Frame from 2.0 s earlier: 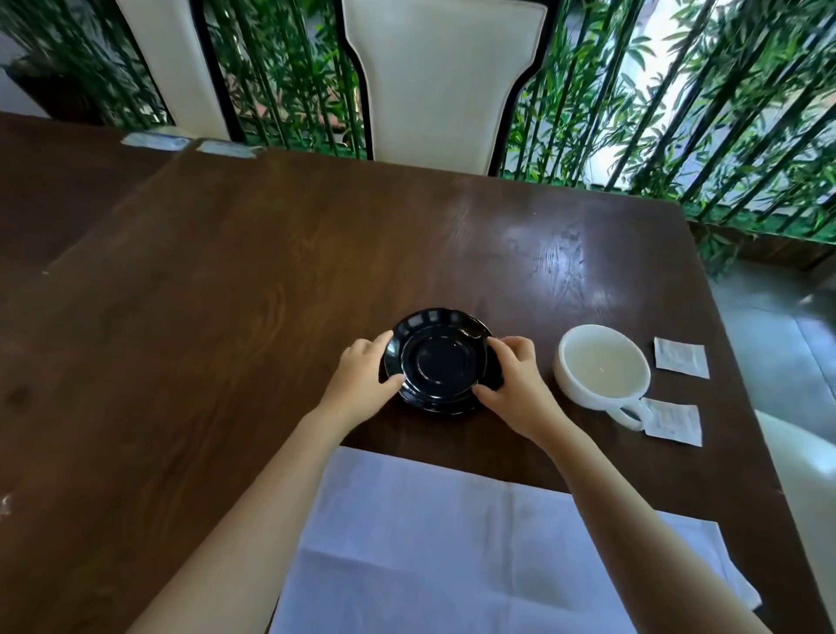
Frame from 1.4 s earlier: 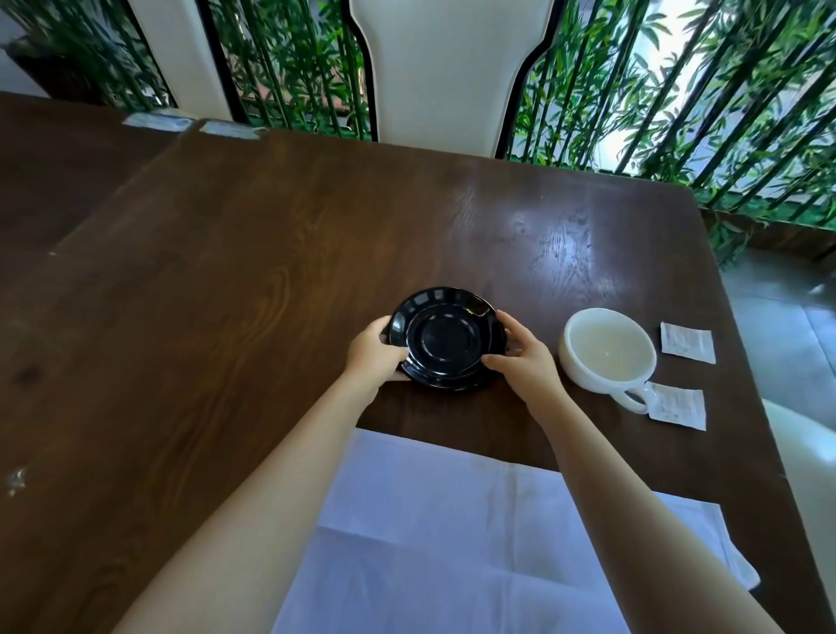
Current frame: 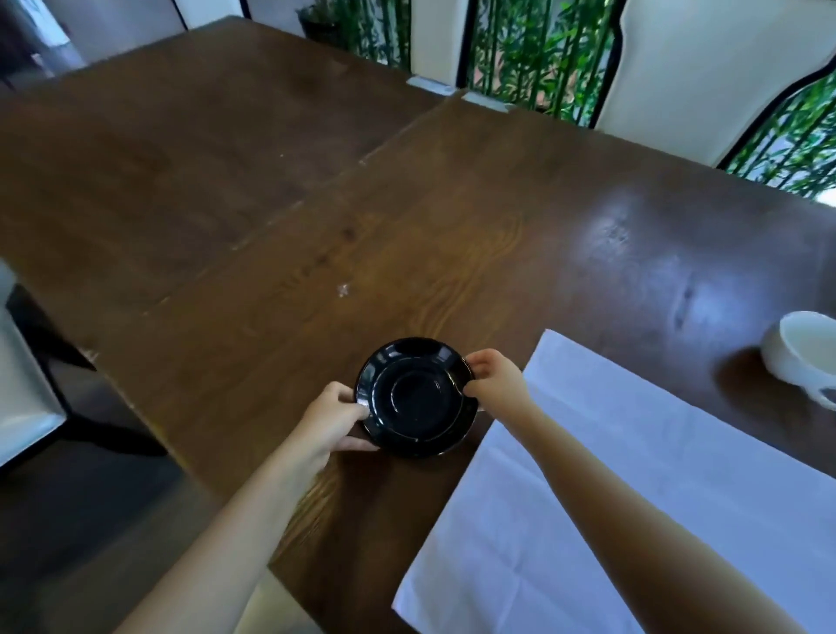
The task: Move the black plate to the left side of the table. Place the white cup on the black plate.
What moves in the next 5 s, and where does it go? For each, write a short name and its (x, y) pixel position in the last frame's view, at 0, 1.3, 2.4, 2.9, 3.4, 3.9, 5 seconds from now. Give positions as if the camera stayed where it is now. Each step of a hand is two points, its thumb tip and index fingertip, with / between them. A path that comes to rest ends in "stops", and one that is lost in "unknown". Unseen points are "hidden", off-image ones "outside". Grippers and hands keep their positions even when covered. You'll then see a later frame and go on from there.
black plate: (415, 396) (353, 486) stops
white cup: (803, 353) (803, 353) (803, 353) (811, 350) (811, 349) (825, 358) (659, 319)
left hand: (370, 412)/(367, 400) (437, 355)/(432, 351) (798, 374)/(770, 299) (804, 377)/(801, 322) (796, 377)/(790, 320) (830, 388)/(823, 330) (660, 362)/(650, 280)
right hand: (472, 393)/(461, 368) (504, 416)/(494, 411) outside outside/(833, 378) outside outside (719, 366)/(696, 377)

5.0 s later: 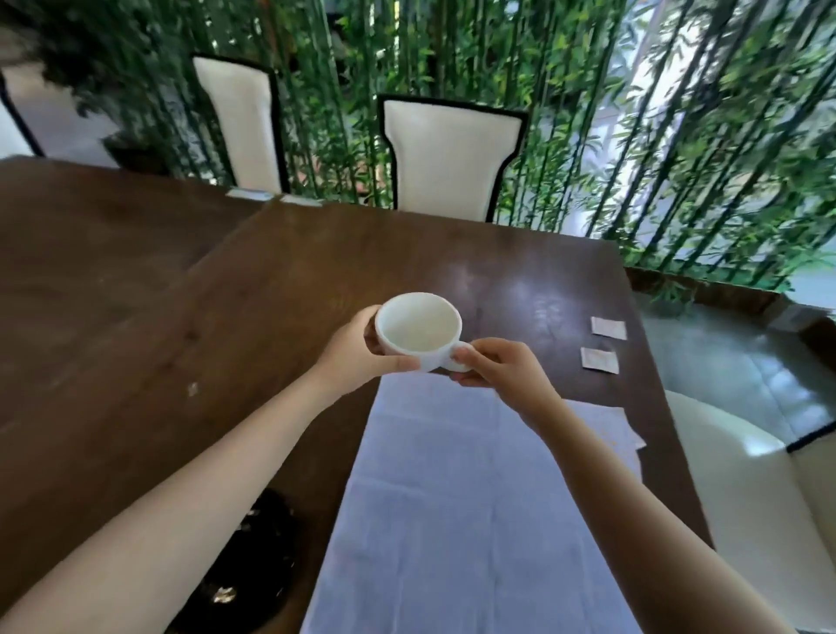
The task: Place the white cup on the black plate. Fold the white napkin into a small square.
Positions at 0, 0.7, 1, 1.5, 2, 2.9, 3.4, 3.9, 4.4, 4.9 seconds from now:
white cup: (418, 331) (213, 532) (221, 543) (220, 540) (223, 549) (239, 558) stops
white cloth napkin: (477, 503) (477, 503) (477, 503) (477, 503) (477, 503) (477, 503) (477, 503) (492, 507) (493, 474) (503, 449)
left hand: (421, 358)/(402, 308) (203, 587)/(181, 510) (215, 599)/(189, 521) (212, 596)/(190, 513) (214, 609)/(193, 518) (236, 492)/(230, 425) outside/(444, 561) outside (411, 488)/(421, 480) (414, 382)/(418, 389)
right hand: (456, 349)/(453, 361) (260, 549)/(269, 567) (258, 565)/(268, 574) (254, 565)/(260, 577) (255, 573)/(265, 593) (325, 545)/(332, 534) outside/(486, 581) outside (564, 547)/(554, 527) (620, 440)/(617, 449)

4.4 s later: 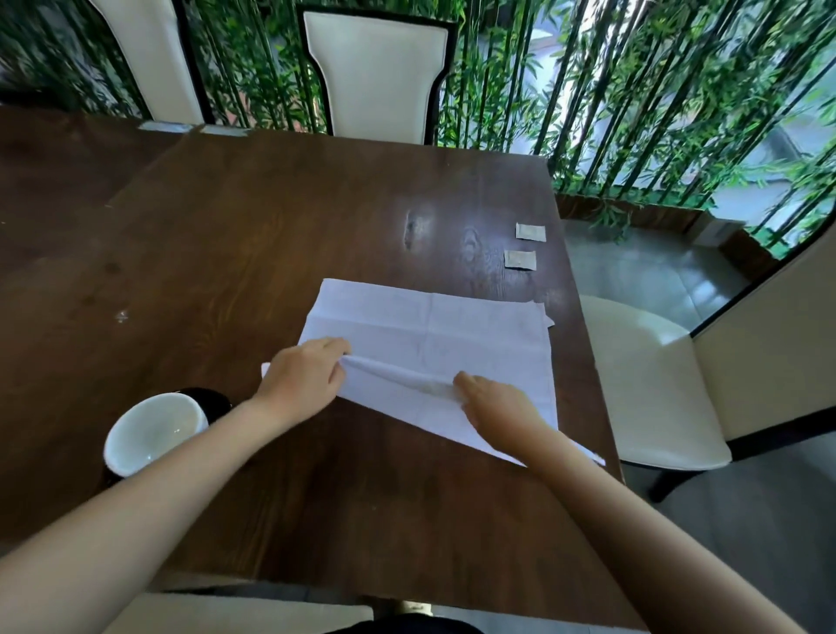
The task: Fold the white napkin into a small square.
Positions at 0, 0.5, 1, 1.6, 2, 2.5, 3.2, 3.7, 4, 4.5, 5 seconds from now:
white cloth napkin: (425, 366) (436, 341) (425, 342) (424, 351) (425, 349) (425, 344) (403, 211) (397, 306) (399, 317) (397, 302) (398, 310)
left hand: (332, 362)/(342, 356) (331, 275)/(337, 283) (339, 281)/(341, 288) (331, 281)/(324, 274) (335, 273)/(331, 273) (327, 272)/(326, 271) (275, 175)/(280, 168) (275, 335)/(278, 330) (278, 351)/(278, 350) (278, 293)/(279, 294) (282, 290)/(284, 292)
right hand: (470, 396)/(462, 383) (518, 307)/(517, 316) (509, 292)/(506, 301) (502, 296)/(505, 300) (506, 303)/(513, 309) (516, 303)/(522, 307) (523, 194)/(532, 198) (512, 327)/(515, 327) (515, 341)/(514, 340) (504, 276)/(504, 283) (497, 273)/(496, 280)

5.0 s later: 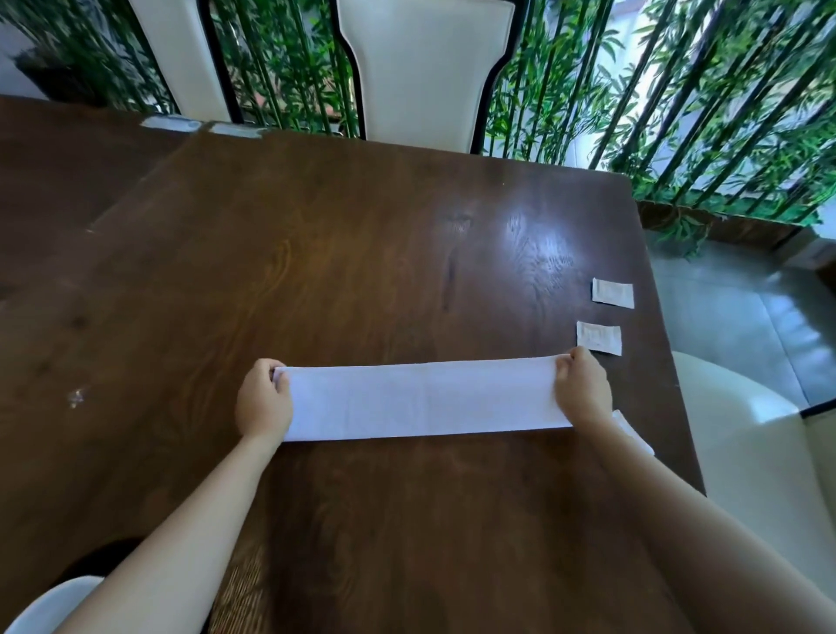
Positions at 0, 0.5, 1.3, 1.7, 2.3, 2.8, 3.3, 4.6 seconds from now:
white cloth napkin: (428, 399) (425, 402) (432, 402) (432, 402) (432, 402) (428, 401) (430, 403) (357, 400)
left hand: (277, 372)/(281, 372) (283, 372)/(282, 363) (360, 396)/(355, 360) (348, 393)/(336, 356) (348, 392)/(335, 354) (348, 392)/(335, 354) (349, 392)/(335, 355) (293, 398)/(263, 368)
right hand: (568, 361)/(565, 369) (566, 369)/(571, 370) (386, 399)/(392, 362) (487, 385)/(497, 352) (536, 378)/(540, 350) (563, 377)/(565, 369) (552, 358)/(552, 364) (418, 370)/(415, 378)

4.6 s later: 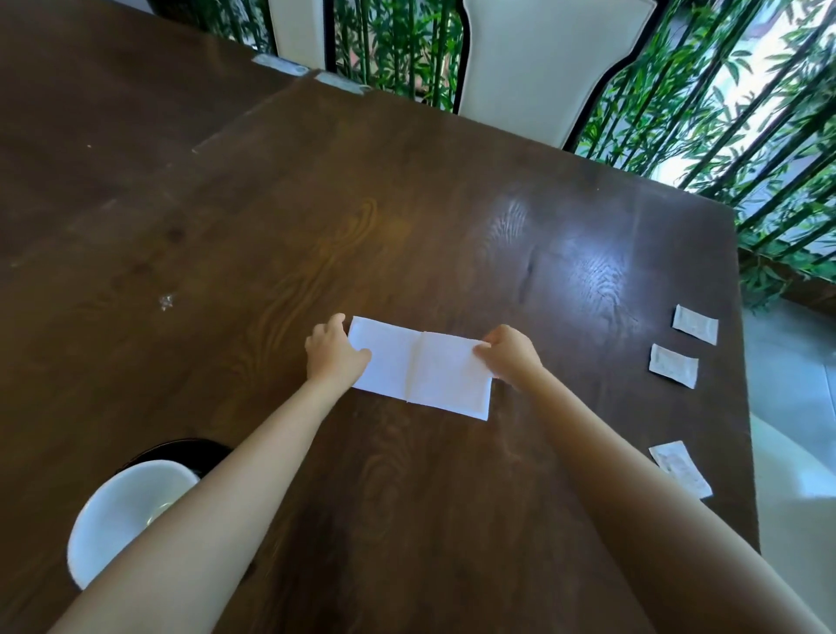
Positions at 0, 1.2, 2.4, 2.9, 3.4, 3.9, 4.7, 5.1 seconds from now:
white cloth napkin: (415, 367) (453, 374) (453, 370) (470, 373) (499, 294) (536, 306) (526, 325) (547, 381)
left hand: (361, 350)/(337, 316) (490, 376)/(481, 355) (479, 404)/(474, 379) (475, 326)/(475, 316) (501, 199)/(490, 171) (533, 192)/(564, 171) (556, 203)/(600, 180) (541, 250)/(561, 221)
right hand: (487, 353)/(482, 359) (522, 375)/(506, 359) (499, 355)/(493, 349) (499, 327)/(494, 291) (586, 208)/(582, 186) (663, 203)/(682, 186) (667, 244)/(676, 225) (685, 247)/(665, 243)

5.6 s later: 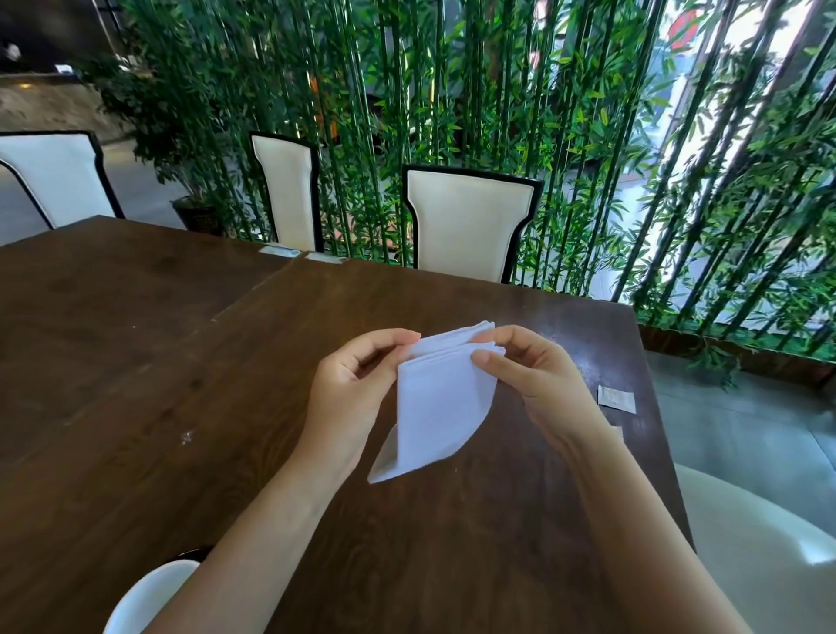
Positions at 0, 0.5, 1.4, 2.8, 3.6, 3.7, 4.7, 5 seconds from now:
white cloth napkin: (441, 403) (447, 405) (424, 412) (405, 476) (406, 489) (406, 494) (379, 538) (362, 543)
left hand: (411, 347)/(417, 333) (419, 353)/(424, 335) (384, 438)/(388, 422) (343, 446)/(342, 461) (369, 485)/(345, 449) (375, 505)/(364, 464) (381, 537)/(394, 513) (322, 554)/(326, 528)
right hand: (473, 352)/(470, 346) (473, 347)/(473, 315) (474, 335)/(485, 353) (481, 445)/(485, 465) (472, 452)/(478, 469) (469, 458)/(475, 472) (394, 496)/(408, 511) (364, 511)/(377, 514)

